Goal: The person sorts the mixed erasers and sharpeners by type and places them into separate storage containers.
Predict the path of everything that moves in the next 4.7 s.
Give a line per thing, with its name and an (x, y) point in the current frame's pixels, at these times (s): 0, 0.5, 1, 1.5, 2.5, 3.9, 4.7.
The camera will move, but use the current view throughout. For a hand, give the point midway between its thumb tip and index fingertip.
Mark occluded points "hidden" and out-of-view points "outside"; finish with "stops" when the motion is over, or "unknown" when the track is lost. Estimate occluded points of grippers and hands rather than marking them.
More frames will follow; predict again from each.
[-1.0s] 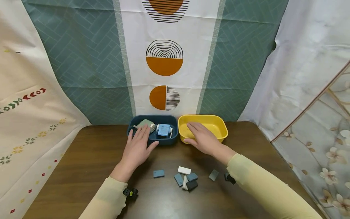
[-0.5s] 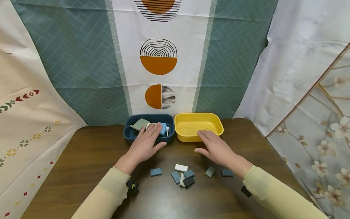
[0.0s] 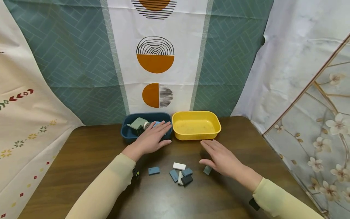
blue eraser: (154, 170) (154, 170) (154, 170) (154, 170) (154, 170) (167, 168) (184, 158)
right hand: (199, 153) (182, 162) (170, 166) (162, 167) (156, 171) (169, 168) (186, 160)

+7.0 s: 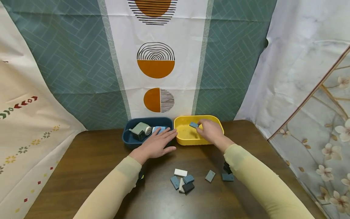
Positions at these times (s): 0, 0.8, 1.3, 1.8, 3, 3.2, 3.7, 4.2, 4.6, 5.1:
blue eraser: (194, 125) (196, 133) stops
right hand: (196, 128) (196, 126) (197, 128) (201, 136) (212, 155) (215, 159) (220, 166) (222, 171) (223, 172) (226, 174)

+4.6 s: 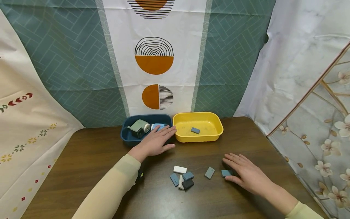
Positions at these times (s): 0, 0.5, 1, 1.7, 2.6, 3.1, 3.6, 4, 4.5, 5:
blue eraser: (227, 173) (227, 173) (227, 173) (227, 173) (221, 158) (219, 146) (217, 138) (212, 133) (209, 127) (205, 125)
right hand: (222, 169) (225, 172) (227, 176) (227, 176) (221, 161) (220, 150) (218, 141) (214, 135) (210, 129) (206, 127)

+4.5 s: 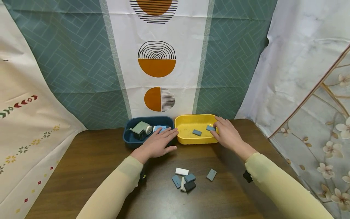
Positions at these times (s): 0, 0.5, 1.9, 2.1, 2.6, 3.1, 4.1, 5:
right hand: (212, 131) (207, 129) (205, 128) (205, 128) (205, 124) (204, 125) (206, 144) (207, 164)

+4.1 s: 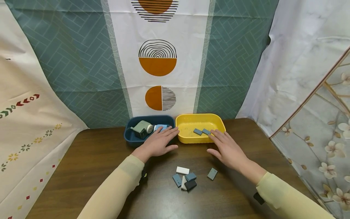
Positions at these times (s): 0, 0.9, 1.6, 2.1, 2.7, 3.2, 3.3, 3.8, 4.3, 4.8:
gray-green eraser: (212, 174) (212, 174) (212, 174) (212, 174) (212, 175) (212, 175) (212, 175) (212, 175) (212, 174) (213, 165)
right hand: (207, 144) (207, 163) (210, 171) (210, 176) (210, 177) (209, 177) (209, 177) (209, 177) (210, 176) (212, 167)

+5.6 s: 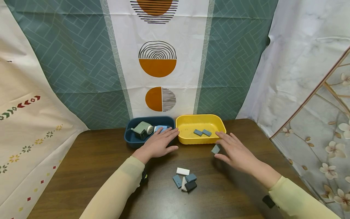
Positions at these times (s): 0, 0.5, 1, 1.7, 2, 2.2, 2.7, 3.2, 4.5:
gray-green eraser: (216, 149) (217, 142) (215, 136) (213, 130) (212, 128) (211, 127) (210, 125) (209, 125) hidden
right hand: (215, 151) (216, 144) (215, 138) (211, 131) (211, 129) unknown

